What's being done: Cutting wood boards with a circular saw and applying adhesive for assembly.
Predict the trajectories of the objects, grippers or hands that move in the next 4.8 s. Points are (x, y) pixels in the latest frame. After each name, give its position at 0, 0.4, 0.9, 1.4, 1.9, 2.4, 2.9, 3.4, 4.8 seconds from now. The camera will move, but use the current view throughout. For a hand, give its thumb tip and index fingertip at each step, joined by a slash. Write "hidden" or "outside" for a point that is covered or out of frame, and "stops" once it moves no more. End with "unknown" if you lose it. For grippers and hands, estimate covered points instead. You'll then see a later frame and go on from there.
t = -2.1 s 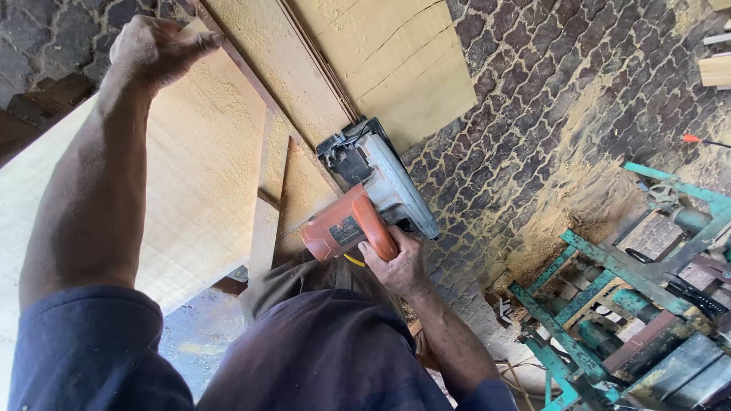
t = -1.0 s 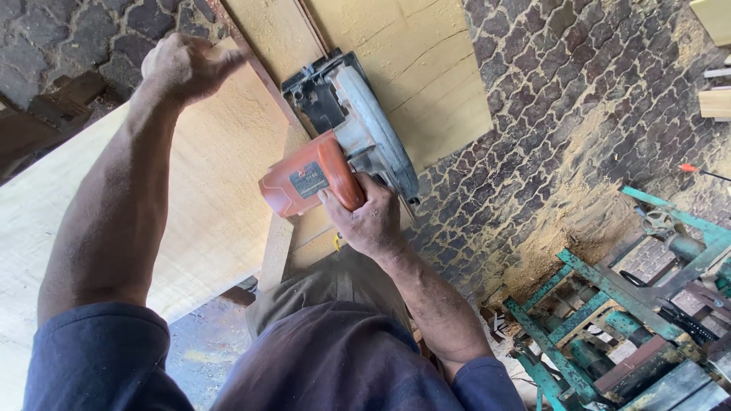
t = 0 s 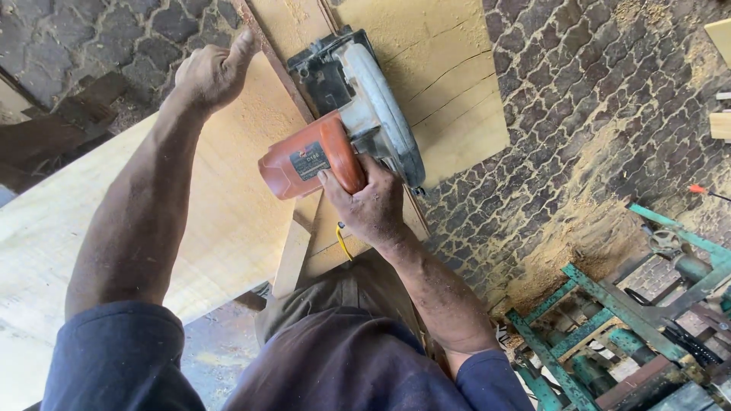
orange and grey circular saw: (340, 131) (368, 117) (387, 113) (378, 108) (361, 90) (346, 60) (333, 26) (421, 47) (692, 251)
wooden saw guide jig: (308, 114) (308, 43) (324, 20) (327, 32) (317, 38) (357, 86) (427, 275) stops
left hand: (251, 36)/(236, 77) (243, 40)/(227, 71) (227, 40)/(225, 62) (230, 39)/(225, 55) (221, 34)/(217, 53) (207, 15)/(251, 53) outside/(223, 16) (159, 116)/(145, 91) (607, 286)/(625, 287)
right hand: (323, 174)/(339, 164) (320, 168)/(336, 150) (332, 160)/(351, 153) (318, 151)/(340, 145) (293, 131)/(318, 127) (276, 97)/(297, 99) (248, 62)/(279, 74) (400, 96)/(409, 79) outside

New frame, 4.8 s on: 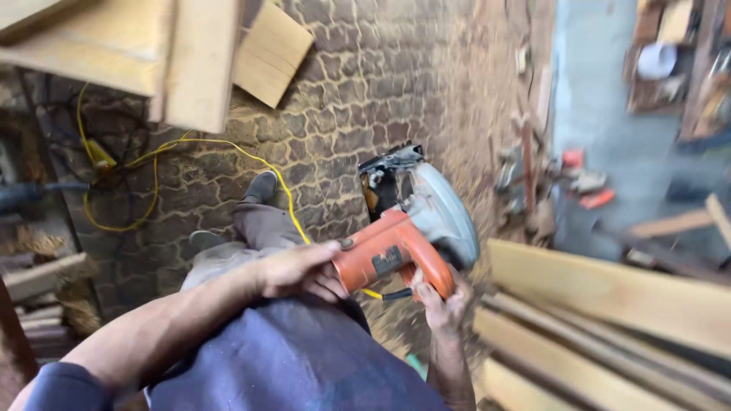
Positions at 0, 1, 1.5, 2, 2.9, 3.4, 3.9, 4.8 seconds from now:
orange and grey circular saw: (405, 228) outside outside outside (266, 341) (271, 322) (176, 302) outside
left hand: (335, 243)/(350, 268) outside outside outside/(303, 385) (222, 256)/(202, 269) (201, 259)/(208, 260) (135, 378)/(153, 377) outside
right hand: (423, 283)/(424, 273) outside/(394, 393) outside/(389, 402) outside/(372, 372) (328, 368)/(331, 335) (347, 308)/(343, 287) (203, 295)/(202, 276) outside

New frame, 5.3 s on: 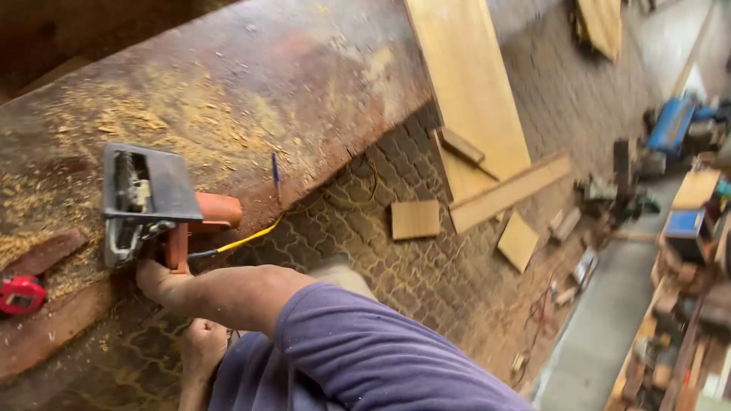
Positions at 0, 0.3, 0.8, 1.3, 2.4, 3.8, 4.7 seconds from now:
wooden saw guide jig: (505, 192) (505, 192) (505, 192) (524, 183) (402, 80) (390, 117) (390, 117)
left hand: (224, 318)/(221, 329) (231, 296)/(233, 302) (289, 250)/(286, 260) (405, 220)/(397, 228) (357, 130)/(359, 121) (423, 249)/(413, 259) (408, 250)/(402, 262)
right hand: (164, 282)/(157, 276) (152, 333)/(149, 329) (381, 234)/(380, 225) (462, 216)/(446, 220) (430, 195)/(427, 188) (496, 225)/(505, 194) (492, 228)/(513, 197)

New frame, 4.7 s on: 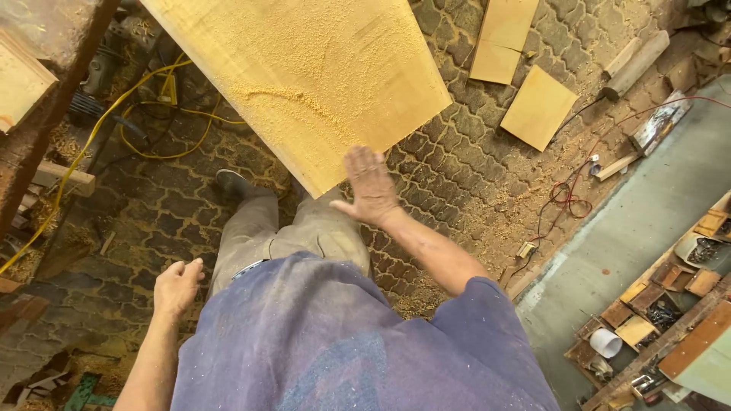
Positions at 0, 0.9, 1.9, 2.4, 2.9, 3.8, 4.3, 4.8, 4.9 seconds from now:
left hand: (200, 261)/(196, 278) (231, 254)/(228, 270) (225, 146)/(249, 141) (223, 110)/(244, 97) (214, 103)/(222, 110) outside (14, 241)/(30, 243) (184, 202)/(185, 216) (199, 197)/(196, 215)
right hand: (329, 207)/(351, 153) (307, 221)/(308, 167) (290, 125)/(299, 57) (317, 119)/(328, 59) (274, 113)/(280, 53) (215, 201)/(221, 174) (251, 224)/(264, 197) (395, 229)/(396, 228) (415, 232)/(420, 227)

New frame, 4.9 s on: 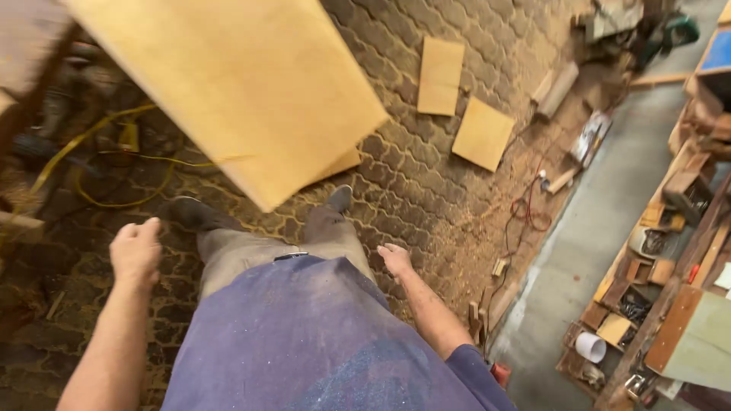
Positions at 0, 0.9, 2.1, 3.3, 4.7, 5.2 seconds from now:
white glue bottle: hidden hidden hidden outside (409, 54) (371, 73)
left hand: (156, 219)/(154, 238) (317, 222)/(299, 226) (414, 103)/(413, 107) unknown
right hand: (380, 249)/(385, 245) (451, 229)/(447, 230) outside outside (327, 108)/(294, 142) (338, 111)/(311, 152)

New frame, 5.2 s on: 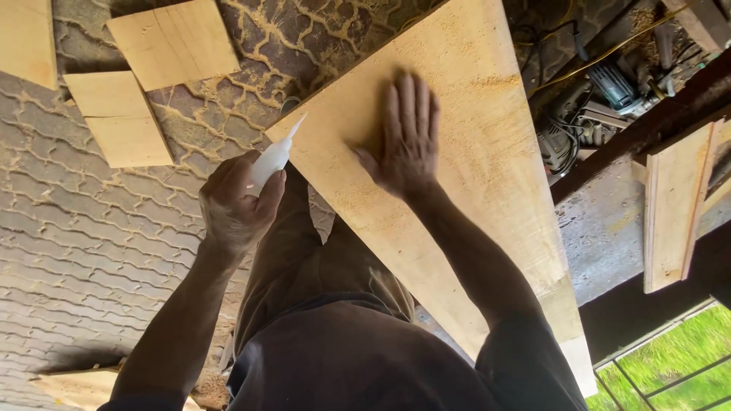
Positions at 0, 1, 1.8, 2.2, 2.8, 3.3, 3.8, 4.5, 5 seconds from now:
white glue bottle: (270, 163) (312, 159) (285, 139) (286, 136) (363, 108) (359, 76) (386, 124) (363, 77) (325, 77)
left hand: (280, 169)/(264, 159) (314, 166)/(297, 175) (290, 143)/(276, 160) (291, 144)/(279, 149) (366, 115)/(350, 114) (360, 86)/(342, 104) (385, 133)/(367, 148) (361, 90)/(342, 106) (328, 82)/(321, 89)
right hand: (348, 151)/(392, 90) (432, 228)/(474, 201) (433, 227)/(475, 199) (411, 143)/(479, 101) (499, 130)/(564, 103) (520, 182)/(563, 172) stops

